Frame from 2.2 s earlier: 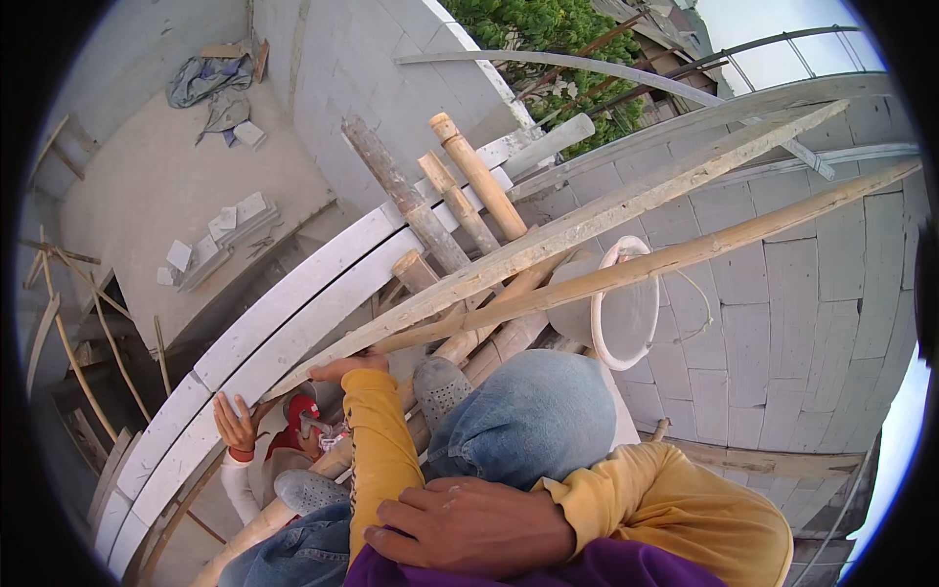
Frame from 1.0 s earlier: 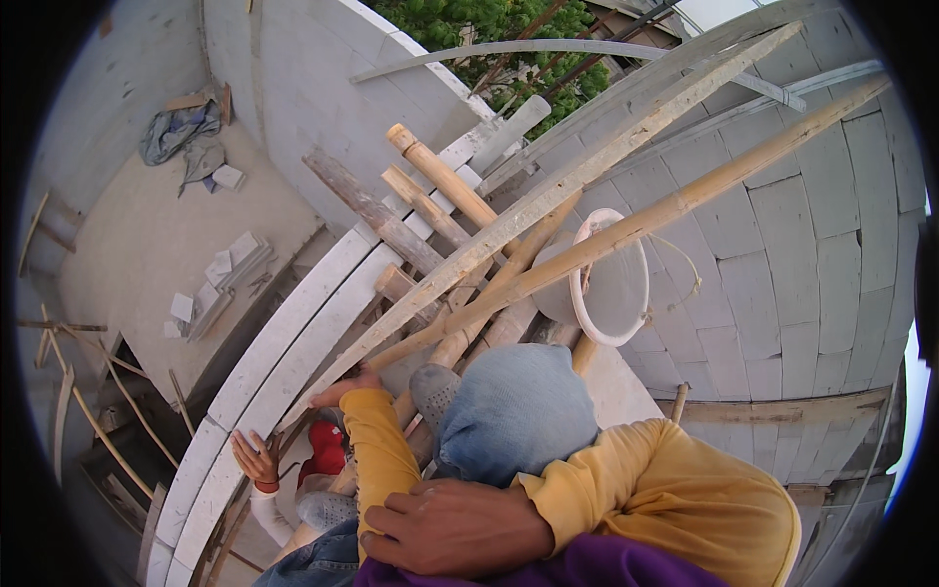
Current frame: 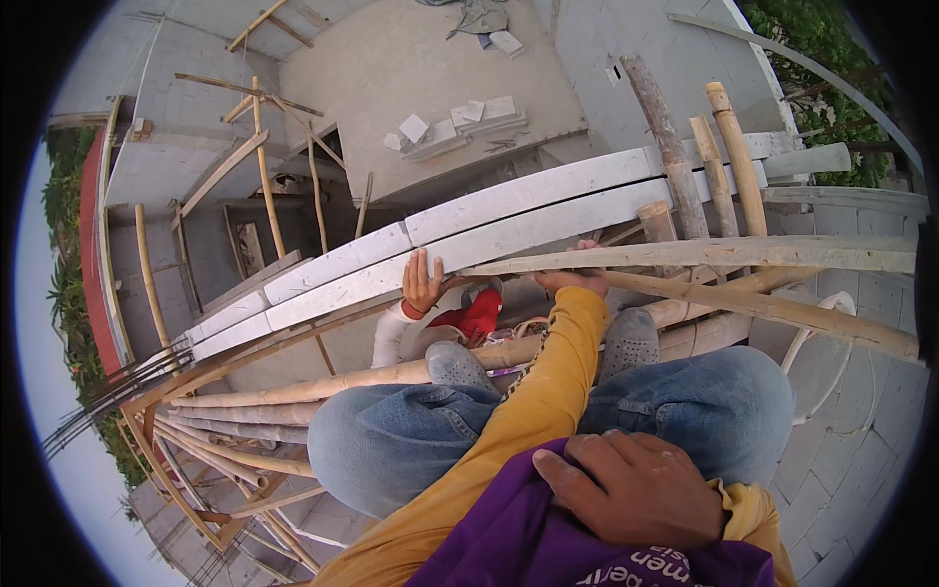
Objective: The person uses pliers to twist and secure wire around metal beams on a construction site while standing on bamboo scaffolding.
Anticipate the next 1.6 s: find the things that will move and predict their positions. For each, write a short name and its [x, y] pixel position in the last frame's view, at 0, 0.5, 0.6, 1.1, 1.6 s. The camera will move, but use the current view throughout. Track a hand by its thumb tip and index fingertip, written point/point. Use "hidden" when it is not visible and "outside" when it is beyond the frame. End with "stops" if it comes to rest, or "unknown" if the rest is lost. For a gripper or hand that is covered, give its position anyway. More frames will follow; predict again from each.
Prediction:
long pale wooden slat: [704, 252] [669, 255] [668, 254] [667, 257] [675, 254]
right hand: [567, 495]/[555, 459] [558, 493]/[543, 449] [558, 492]/[541, 446] [556, 492]/[538, 444] [550, 486]/[535, 439]

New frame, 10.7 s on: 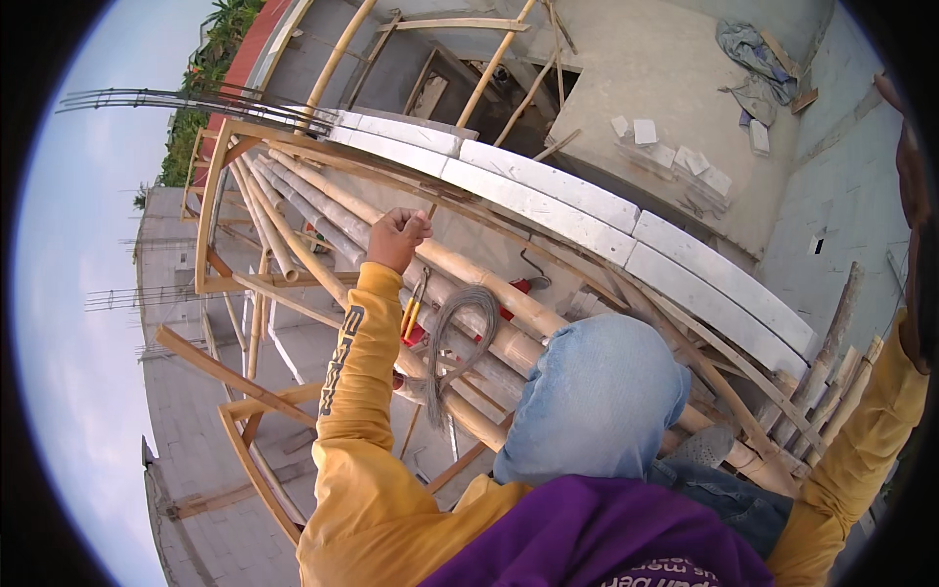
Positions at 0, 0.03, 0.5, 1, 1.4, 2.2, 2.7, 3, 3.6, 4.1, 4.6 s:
yellow-handled pliers: [415, 302] [415, 302] [423, 295] [388, 283] [387, 182] hidden hidden hidden hidden hidden hidden
left hand: [419, 221]/[419, 226] [415, 239]/[414, 246] [426, 309]/[413, 298] [401, 285]/[389, 279] [389, 162]/[400, 198] unknown

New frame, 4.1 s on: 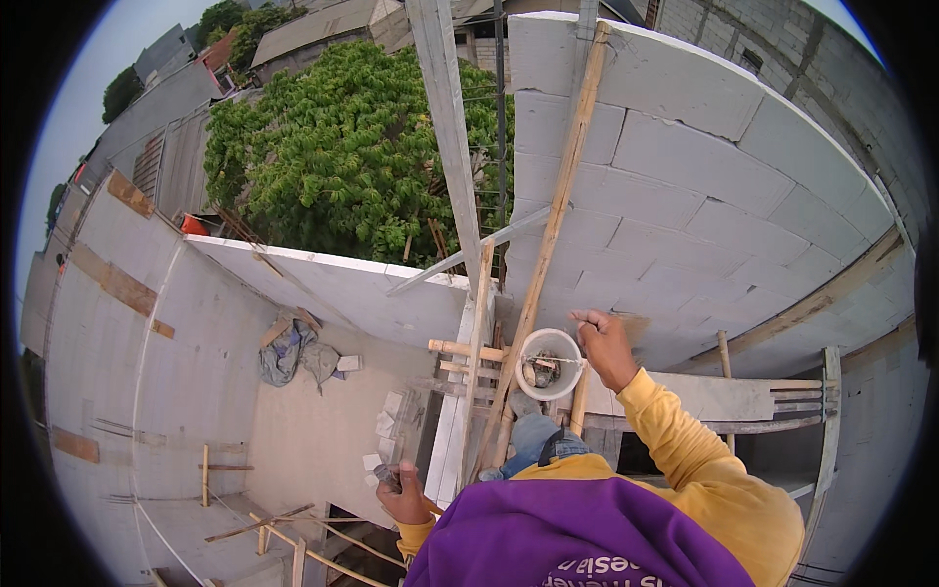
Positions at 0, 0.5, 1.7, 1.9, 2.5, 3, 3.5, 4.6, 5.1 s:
yellow-handled pliers: [401, 484] [431, 421] [439, 299] [440, 295] [450, 307] [454, 302] [446, 307] [441, 319] [481, 303]
piece of thin tie wire: [565, 321] [517, 271] [489, 281] [489, 279] [481, 277] [479, 276] [477, 283] [478, 289] [481, 277]
long pale wooden slat: [475, 348] [475, 348] [475, 348] [475, 348] [475, 348] [475, 348] [475, 348] [485, 333] [489, 327]
left hand: [403, 463]/[411, 471] [440, 402]/[444, 416] [451, 290]/[450, 294] [450, 285]/[452, 288] [457, 282]/[458, 288] [450, 271]/[448, 274] [439, 282]/[438, 281] [445, 295]/[444, 295] [480, 306]/[478, 280]
right hand: [578, 325]/[568, 318] [521, 278]/[521, 272] [501, 286]/[491, 282] [501, 284]/[491, 280] [503, 283]/[494, 280] [503, 279]/[494, 278] [503, 290]/[499, 282] [489, 293]/[485, 293] [480, 278]/[482, 291]

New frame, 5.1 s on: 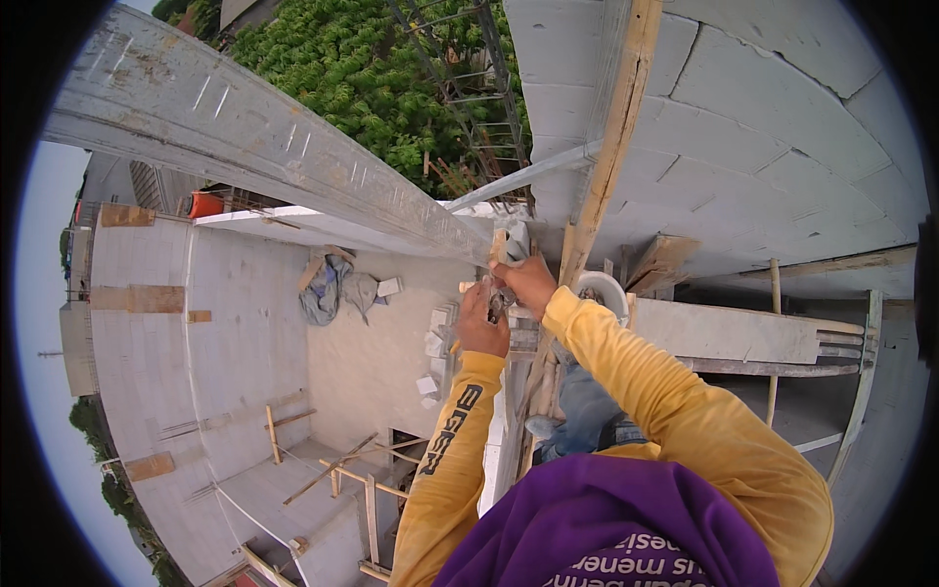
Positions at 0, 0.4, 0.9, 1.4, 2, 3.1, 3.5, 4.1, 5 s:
yellow-handled pliers: [497, 308] [523, 316] [542, 333] [557, 324] [531, 325] [471, 422] [479, 446] [561, 334] [562, 285]
piece of thin tie wire: [493, 270] [489, 280] [494, 280] [501, 276] [504, 269] [497, 264] [495, 273] [495, 273] [511, 265]
long pale wooden slat: [506, 367] [481, 352] stops
left hand: [497, 309]/[490, 277] [524, 315]/[516, 288] [524, 284]/[530, 285] [523, 278]/[529, 281] [505, 275]/[510, 278] [452, 379]/[463, 384] [464, 406]/[476, 414] [543, 314]/[554, 306] [509, 275]/[520, 268]
right hand: [493, 268]/[498, 281] [495, 273]/[515, 275] [514, 263]/[522, 269] [520, 263]/[524, 266] [513, 266]/[516, 265] [507, 258]/[506, 271] [524, 271]/[519, 281] [571, 363]/[574, 355] [570, 292]/[570, 294]

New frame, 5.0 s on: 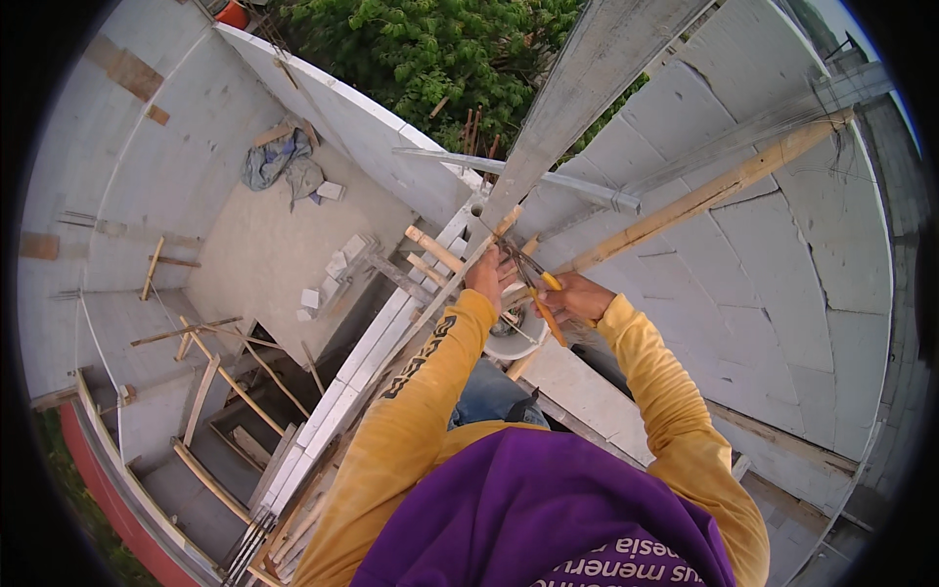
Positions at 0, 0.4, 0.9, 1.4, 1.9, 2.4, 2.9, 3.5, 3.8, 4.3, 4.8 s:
yellow-handled pliers: [536, 285] [534, 281] [542, 283] [548, 285] [540, 290] [543, 277] [529, 293] [529, 277] [518, 272] [529, 285] [533, 289]
left hand: [491, 248]/[498, 248] [492, 248]/[506, 241] [512, 244]/[522, 244] [521, 238]/[523, 248] [526, 235]/[532, 257] [537, 240]/[540, 260] [528, 247]/[531, 264] [530, 250]/[530, 267] [524, 257]/[519, 266] [537, 254]/[535, 271] [538, 256]/[530, 272]
right hand: [541, 294]/[536, 296] [544, 292]/[535, 294] [539, 281]/[543, 304] [545, 304]/[566, 296] [543, 293]/[539, 322] [547, 305]/[554, 320] [534, 307]/[525, 330] [532, 320]/[549, 309] [511, 327]/[532, 316] [534, 318]/[540, 324] [542, 302]/[535, 328]

